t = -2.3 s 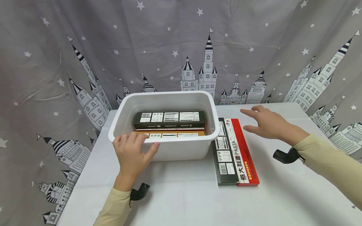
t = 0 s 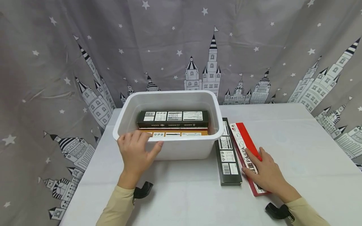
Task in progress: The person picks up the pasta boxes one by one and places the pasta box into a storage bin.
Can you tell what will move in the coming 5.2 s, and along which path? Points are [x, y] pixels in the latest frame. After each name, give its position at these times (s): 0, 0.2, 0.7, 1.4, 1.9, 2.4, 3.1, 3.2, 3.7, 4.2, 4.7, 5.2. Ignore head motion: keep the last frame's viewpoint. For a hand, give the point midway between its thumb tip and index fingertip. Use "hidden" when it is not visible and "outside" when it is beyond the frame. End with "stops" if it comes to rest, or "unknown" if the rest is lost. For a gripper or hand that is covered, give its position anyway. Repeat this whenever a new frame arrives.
red and white pasta box: [249, 157] [254, 158] [263, 154] [263, 154] [265, 130] [244, 102] [188, 104] [182, 107] [169, 121] [167, 124] stops
right hand: [238, 159] [249, 163] [261, 165] [262, 165] [265, 139] [251, 114] [197, 110] [191, 112] [170, 123] [163, 127] [165, 129] [167, 130]

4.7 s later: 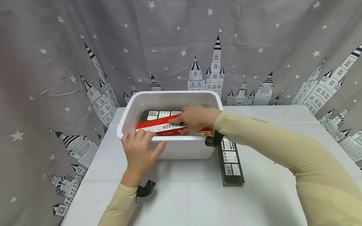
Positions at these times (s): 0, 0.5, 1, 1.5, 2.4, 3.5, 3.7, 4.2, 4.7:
black pasta box with white labels: [230, 151] [230, 151] [230, 151] [230, 151] [230, 151] [230, 151] [230, 151] [241, 148] [245, 147]
right hand: [168, 129] [171, 130] [174, 125] [181, 123] [226, 128] [217, 151] [217, 151] [235, 153] [239, 154]

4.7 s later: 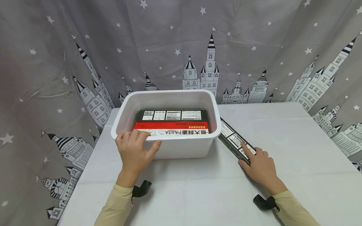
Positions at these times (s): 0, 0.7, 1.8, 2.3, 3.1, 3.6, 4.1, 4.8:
black pasta box with white labels: [239, 145] [242, 142] [224, 88] [186, 92] [166, 108] [165, 112] stops
right hand: [234, 152] [239, 149] [229, 99] [194, 99] [168, 109] [165, 113] [166, 115] [167, 116]

